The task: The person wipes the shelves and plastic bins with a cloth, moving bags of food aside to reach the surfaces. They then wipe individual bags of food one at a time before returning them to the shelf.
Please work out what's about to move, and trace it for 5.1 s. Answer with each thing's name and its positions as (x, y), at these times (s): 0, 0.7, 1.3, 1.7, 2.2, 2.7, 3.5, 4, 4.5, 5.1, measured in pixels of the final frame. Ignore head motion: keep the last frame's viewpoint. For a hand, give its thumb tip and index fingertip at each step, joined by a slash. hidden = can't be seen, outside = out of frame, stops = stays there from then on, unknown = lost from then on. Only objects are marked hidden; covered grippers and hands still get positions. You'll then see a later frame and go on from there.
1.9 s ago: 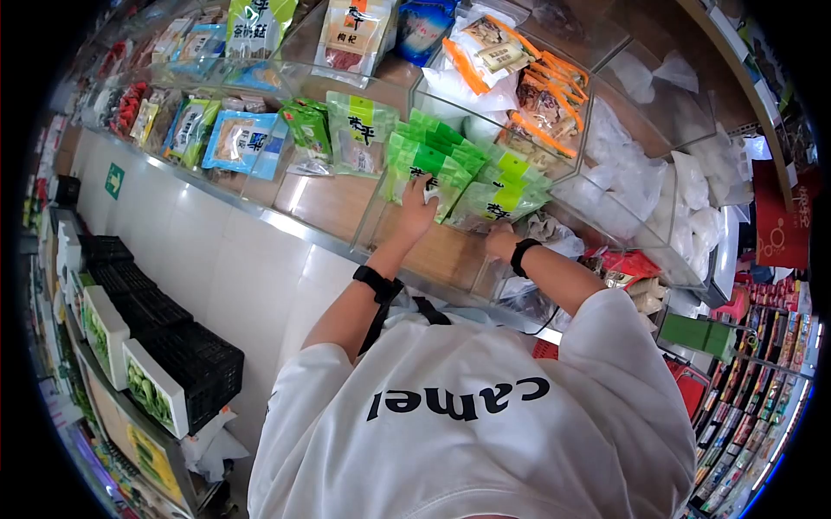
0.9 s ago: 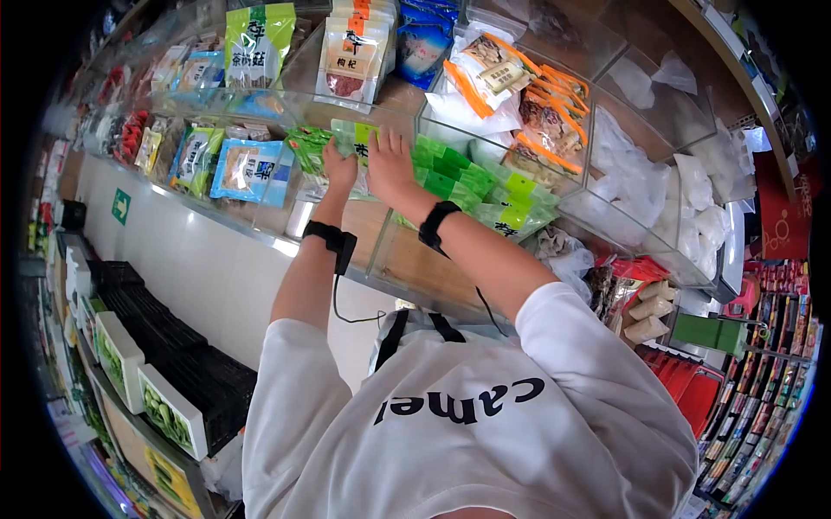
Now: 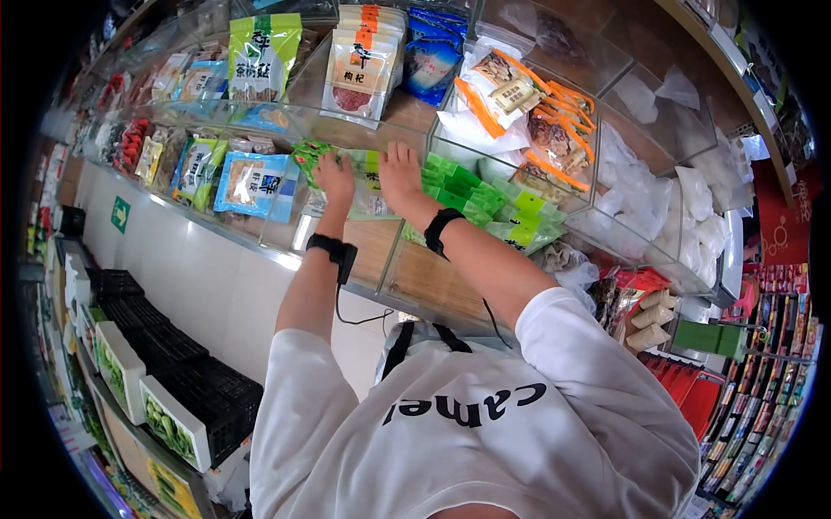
light green and clear food bag: (366, 182) (303, 241) (470, 282) (502, 270) (502, 252) (505, 251) (506, 252) (499, 254) stops
grey cloth: (552, 258) (552, 258) (552, 258) (552, 258) hidden hidden (566, 254) (575, 256) (539, 290) (417, 245)
left hand: (346, 154)/(335, 148) (265, 233)/(259, 219) (433, 273)/(429, 261) (478, 270)/(463, 254) (487, 257)/(461, 234) (512, 269)/(505, 261) (496, 265)/(481, 259) (472, 291)/(469, 274) (434, 303)/(433, 289) (418, 277)/(410, 252)
right hand: (391, 170)/(389, 151) (341, 231)/(331, 221) (510, 284)/(509, 277) (527, 270)/(530, 265) (525, 246)/(527, 233) (527, 241)/(531, 235) (563, 255)/(571, 238) (578, 266)/(582, 256) (545, 293)/(548, 278) (421, 241)/(424, 237)

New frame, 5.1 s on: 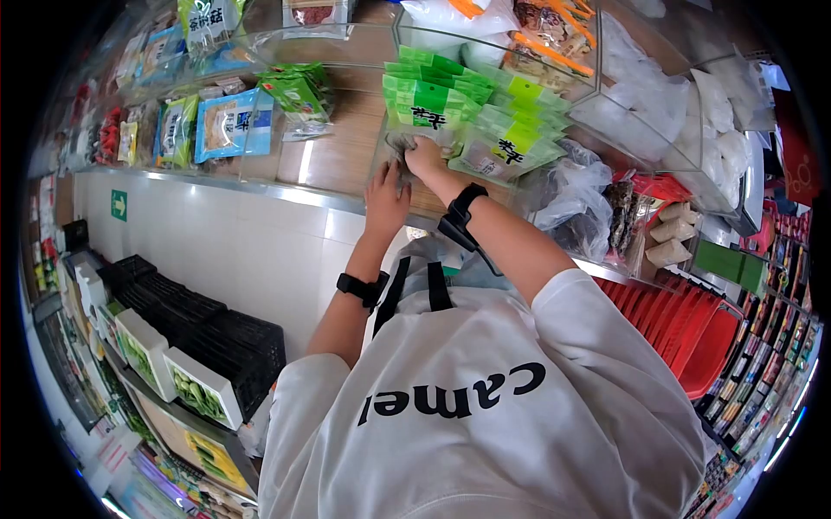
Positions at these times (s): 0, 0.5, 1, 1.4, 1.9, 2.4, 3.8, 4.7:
grey cloth: (404, 149) (358, 172) (324, 181) (241, 210) (164, 267) (197, 233) (451, 184) (629, 107)
left hand: (406, 182)/(394, 156) (368, 209)/(365, 194) (354, 214)/(343, 199) (307, 221)/(300, 203) (202, 245)/(173, 226) (222, 218)/(206, 202) (355, 247)/(353, 230) (546, 50)/(551, 35)
right hand: (407, 144)/(410, 140) (379, 176)/(377, 161) (352, 172)/(340, 146) (259, 189)/(239, 174) (188, 267)/(189, 222) (216, 231)/(214, 219) (473, 167)/(465, 126) (615, 99)/(618, 89)

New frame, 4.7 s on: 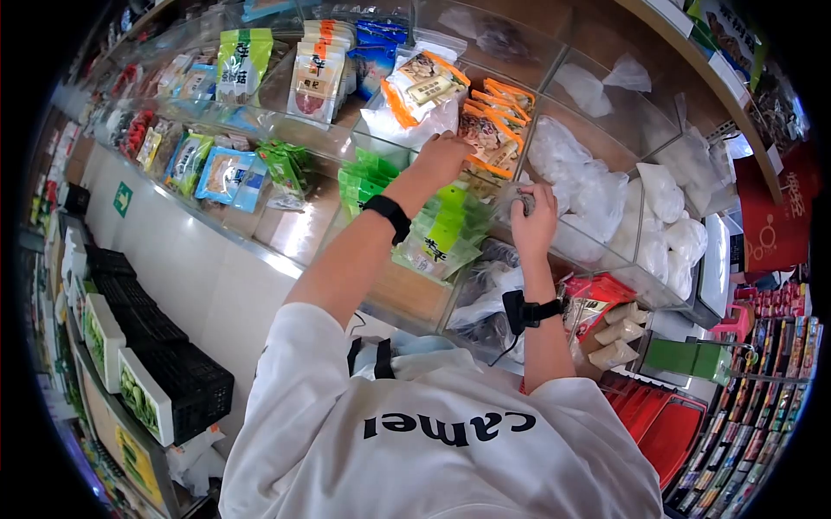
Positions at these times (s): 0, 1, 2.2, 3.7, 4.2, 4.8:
grey cloth: (518, 202) (472, 208) (392, 222) (398, 227) (369, 290) (349, 298)
orange-edged bag of dried food: (483, 170) (483, 157) (370, 242) (366, 264) (356, 252) (342, 244)
left hand: (466, 156)/(473, 143) (467, 143)/(469, 130) (353, 245)/(368, 241) (330, 258)/(344, 245) (310, 250)/(333, 238) (298, 246)/(322, 233)
right hand: (521, 198)/(525, 189) (487, 194)/(507, 152) (394, 241)/(377, 218) (396, 237)/(388, 211) (384, 307)/(358, 294) (365, 312)/(336, 292)

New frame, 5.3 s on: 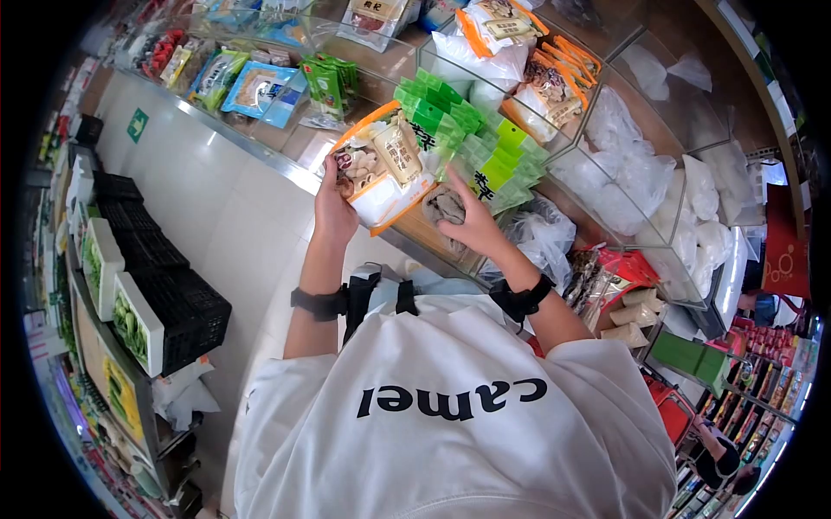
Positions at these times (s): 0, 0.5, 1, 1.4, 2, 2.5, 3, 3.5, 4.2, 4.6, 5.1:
grey cloth: (444, 210) (446, 193) (443, 170) (441, 139) (459, 152) (449, 176) (416, 238) (394, 224) (460, 239) (482, 238) (475, 240)
orange-edged bag of dried food: (380, 169) (381, 181) (373, 181) (389, 174) (397, 176) (397, 180) (395, 177) (396, 177) (397, 177) (354, 172) (350, 177)
left hand: (326, 153)/(353, 144) (380, 181)/(382, 167) (379, 186)/(374, 167) (381, 184)/(376, 166) (362, 167)/(375, 161) (360, 166)/(383, 160) (355, 164)/(385, 158) (347, 168)/(387, 162) (346, 164)/(375, 159) (302, 170)/(328, 161) (309, 166)/(311, 172)
right hand: (445, 214)/(447, 171) (439, 192)/(438, 164) (444, 190)/(440, 170) (442, 146)/(438, 115) (456, 155)/(459, 128) (449, 178)/(452, 146) (430, 248)/(410, 226) (407, 244)/(390, 217) (463, 246)/(458, 226) (485, 245)/(481, 224) (479, 246)/(474, 227)

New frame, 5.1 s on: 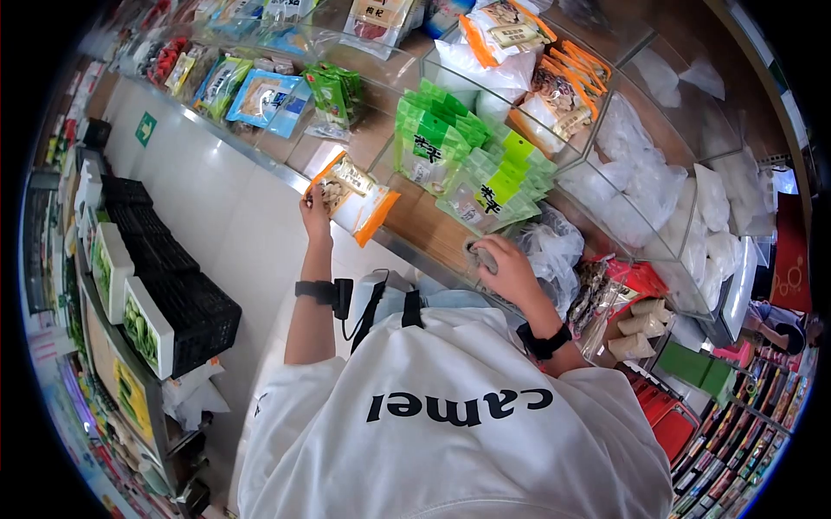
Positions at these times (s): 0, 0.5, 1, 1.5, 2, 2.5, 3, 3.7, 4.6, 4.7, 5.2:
grey cloth: (480, 257) (443, 238) (326, 208) (386, 245) (451, 207) (535, 162) (620, 120) (458, 213) (500, 155) (554, 120) (522, 112)
orange-edged bag of dried food: (352, 197) (342, 199) (326, 187) (322, 201) (322, 210) stops
orange-edged bag of dried food: (552, 112) (552, 112) (552, 112) (552, 112) (549, 105) (550, 103) (587, 85) (416, 223) (410, 209) (399, 204) (395, 201)
left hand: (313, 181)/(316, 186) (303, 195)/(320, 191) (312, 202)/(325, 199) (311, 203)/(327, 200) (297, 211)/(298, 207) (298, 203)/(303, 189) (296, 203)/(306, 188) (410, 191)/(415, 191) (364, 194)/(396, 186) (350, 195)/(382, 187) (346, 191)/(372, 180)
right hand: (484, 264)/(479, 244) (450, 249)/(443, 224) (339, 217)/(327, 209) (394, 246)/(391, 242) (567, 83)/(588, 69) (566, 98)/(574, 94) (632, 83)/(634, 78) (450, 191)/(450, 177) (500, 158)/(502, 140) (555, 127)/(564, 111) (516, 118)/(528, 100)

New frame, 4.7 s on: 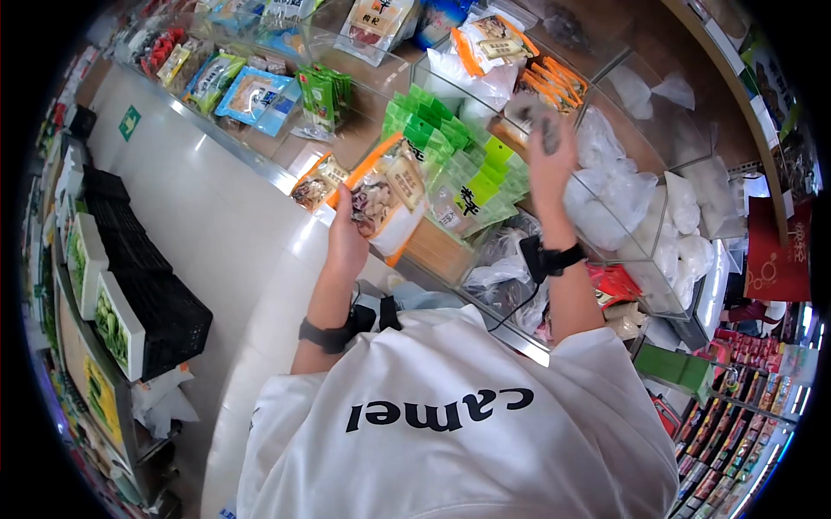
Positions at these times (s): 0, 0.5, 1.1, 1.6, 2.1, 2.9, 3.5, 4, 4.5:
grey cloth: (535, 122) (504, 117) (513, 112) (500, 117) (530, 142) (525, 159) (551, 165) (449, 185) (444, 156)
orange-edged bag of dried food: (386, 197) (380, 195) (368, 201) (377, 204) (373, 205) (364, 206) (378, 206) (395, 201) (393, 205)
left hand: (342, 181)/(372, 177) (337, 178)/(362, 172) (330, 184)/(354, 181) (342, 186)/(362, 181) (339, 186)/(360, 182) (330, 186)/(353, 185) (345, 187)/(365, 183) (365, 176)/(386, 176) (362, 180)/(386, 178)
right hand: (536, 128)/(544, 114) (498, 122)/(510, 107) (509, 119)/(519, 102) (489, 126)/(497, 119) (530, 151)/(538, 142) (533, 172)/(527, 157) (545, 184)/(552, 147) (446, 212)/(462, 163) (441, 172)/(449, 149)

